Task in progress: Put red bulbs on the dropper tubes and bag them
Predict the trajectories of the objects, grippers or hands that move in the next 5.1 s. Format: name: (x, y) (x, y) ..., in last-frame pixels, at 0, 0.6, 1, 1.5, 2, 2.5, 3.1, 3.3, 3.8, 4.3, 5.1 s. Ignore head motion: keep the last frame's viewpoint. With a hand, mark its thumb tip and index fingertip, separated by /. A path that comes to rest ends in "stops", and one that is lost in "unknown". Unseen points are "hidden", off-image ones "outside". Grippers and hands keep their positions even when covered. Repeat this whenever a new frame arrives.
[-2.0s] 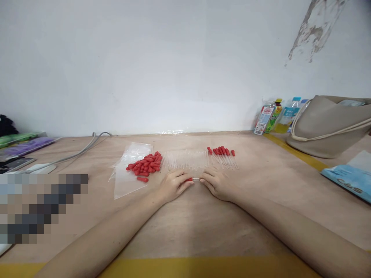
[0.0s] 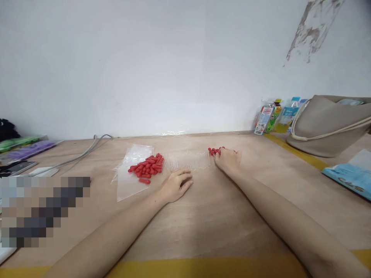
clear glass dropper tube: hidden hidden (206, 153) (203, 184) (202, 184) (201, 185) (201, 185) (201, 185) (202, 176) stops
left hand: (192, 182)/(195, 178) (192, 182)/(195, 179) (192, 182)/(195, 178) (175, 167)/(172, 165) (158, 166)/(157, 168) (156, 162)/(158, 165) (156, 163)/(155, 164) (159, 159)/(161, 159) (191, 178)/(192, 178) (190, 177)/(191, 177) (192, 180)/(192, 178)
right hand: (219, 153)/(220, 155) (211, 157)/(214, 162) (212, 157)/(213, 161) (209, 184)/(205, 176) (207, 186)/(199, 181) (207, 186)/(199, 181) (207, 186)/(200, 182) (207, 186)/(200, 183) (209, 178)/(202, 176) (206, 180)/(198, 176) (206, 180)/(200, 179)

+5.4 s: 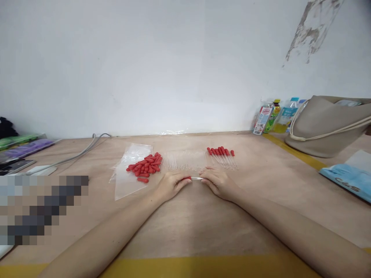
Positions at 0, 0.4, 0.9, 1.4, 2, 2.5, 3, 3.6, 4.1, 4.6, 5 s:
red rubber bulb: (188, 178) (190, 182) (190, 181) (189, 180) (190, 178) (221, 150) (220, 154) (214, 150) hidden hidden hidden
clear glass dropper tube: hidden hidden hidden hidden hidden hidden hidden hidden (205, 157) (199, 161) (197, 180)
left hand: (191, 181)/(194, 178) (192, 185)/(195, 182) (192, 185)/(195, 179) (190, 184)/(192, 180) (190, 181)/(192, 173) (187, 181)/(192, 177) (188, 182)/(191, 180) (188, 181)/(191, 181) (188, 182)/(191, 181) (169, 163)/(167, 164) (160, 162)/(159, 163)
right hand: (204, 180)/(199, 180) (202, 183)/(197, 183) (201, 182)/(196, 183) (204, 182)/(198, 181) (205, 177)/(204, 178) (216, 152)/(221, 158) (212, 154)/(219, 160) (211, 154)/(213, 159) (208, 158)/(209, 162) (207, 166)/(207, 166) (203, 181)/(202, 179)

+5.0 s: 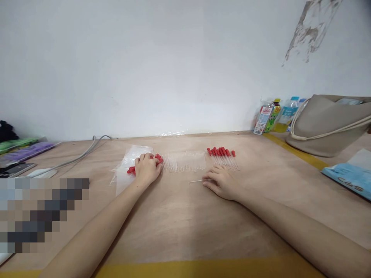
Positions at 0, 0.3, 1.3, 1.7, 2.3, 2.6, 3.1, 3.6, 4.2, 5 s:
red rubber bulb: hidden hidden (185, 175) (189, 175) (192, 181) (191, 179) (191, 181) (191, 183) (191, 184) (215, 151)
clear glass dropper tube: (198, 181) (199, 182) (201, 173) (199, 176) (199, 180) (199, 179) (199, 181) (198, 183) (198, 183) hidden
left hand: (161, 163)/(160, 165) (161, 162)/(159, 163) (189, 177)/(185, 174) (190, 177)/(194, 174) (193, 184)/(195, 180) (193, 182)/(196, 175) (193, 184)/(197, 179) (194, 185)/(197, 181) stops
right hand: (205, 182)/(204, 180) (202, 182)/(200, 182) (206, 176)/(200, 172) (203, 179)/(197, 176) (205, 181)/(201, 181) (204, 180)/(198, 178) (204, 182)/(197, 180) (201, 184)/(195, 184) (199, 183)/(194, 185) (214, 153)/(217, 158)

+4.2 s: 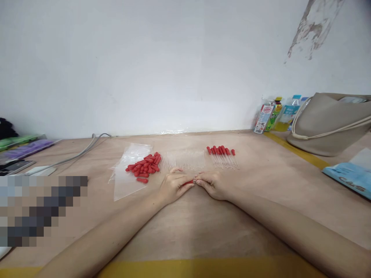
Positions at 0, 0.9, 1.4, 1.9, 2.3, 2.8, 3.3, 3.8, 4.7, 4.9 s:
red rubber bulb: (189, 182) (215, 150) (207, 149) stops
clear glass dropper tube: (197, 181) hidden hidden hidden (210, 158) stops
red rubber bulb: hidden hidden hidden hidden hidden (152, 158) (178, 157) (188, 176) stops
clear glass dropper tube: hidden hidden (203, 158) (202, 163) (202, 168) (200, 174) stops
left hand: (193, 184)/(196, 181) (192, 183)/(197, 181) (193, 183)/(198, 181) (193, 183)/(198, 181) (170, 160)/(168, 157) (154, 159)/(152, 160) (174, 162)/(178, 159) (190, 177)/(191, 175) (191, 179)/(193, 179) (192, 180)/(194, 177)
right hand: (198, 181)/(193, 184) (214, 152)/(217, 157) (205, 156)/(208, 158) unknown

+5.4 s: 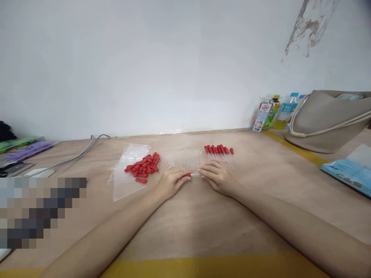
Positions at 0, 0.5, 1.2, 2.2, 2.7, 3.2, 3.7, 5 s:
red rubber bulb: (188, 175) (188, 179) (186, 178) (203, 151) stops
clear glass dropper tube: (198, 175) (198, 179) (198, 178) hidden hidden (206, 159) stops
red rubber bulb: (141, 181) (141, 181) (141, 181) (141, 181) (148, 180) (155, 179) (188, 177) (186, 179)
clear glass dropper tube: hidden hidden hidden hidden (201, 154) (200, 164) (202, 173) (199, 178)
left hand: (190, 178)/(193, 173) (191, 182)/(194, 179) (191, 181)/(193, 174) (189, 180)/(190, 182) (158, 180)/(156, 180) (158, 178)/(156, 174) (191, 182)/(186, 180) (191, 181)/(193, 181)
right hand: (205, 176)/(198, 174) (203, 180)/(197, 180) (201, 177)/(199, 178) (206, 154)/(207, 157) (205, 156)/(207, 157) (207, 169)/(205, 168) (207, 175)/(205, 174) (204, 178)/(198, 179)

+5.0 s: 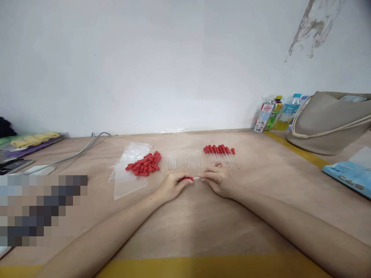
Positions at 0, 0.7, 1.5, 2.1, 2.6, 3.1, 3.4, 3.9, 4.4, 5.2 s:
red rubber bulb: (187, 178) (187, 178) (187, 181) (188, 182) (204, 151) stops
clear glass dropper tube: (200, 178) (201, 176) (199, 180) (198, 182) (211, 158) (203, 160) stops
clear glass dropper tube: hidden hidden hidden hidden hidden hidden (199, 160) (199, 158) (194, 163) (200, 172)
left hand: (192, 181)/(194, 181) (193, 180)/(195, 176) (194, 184)/(196, 181) (194, 185)/(197, 182) (189, 180)/(189, 171) (190, 181)/(190, 179) (190, 181)/(190, 180) (190, 181)/(190, 182) (181, 172)/(179, 170) (146, 161)/(147, 162)
right hand: (205, 178)/(199, 178) (205, 176)/(203, 176) (200, 180)/(201, 183) (199, 182)/(201, 186) (210, 156)/(215, 166) (205, 153)/(209, 158) (204, 154)/(209, 159) (200, 157)/(205, 161) (200, 166)/(203, 168) (206, 175)/(209, 176)

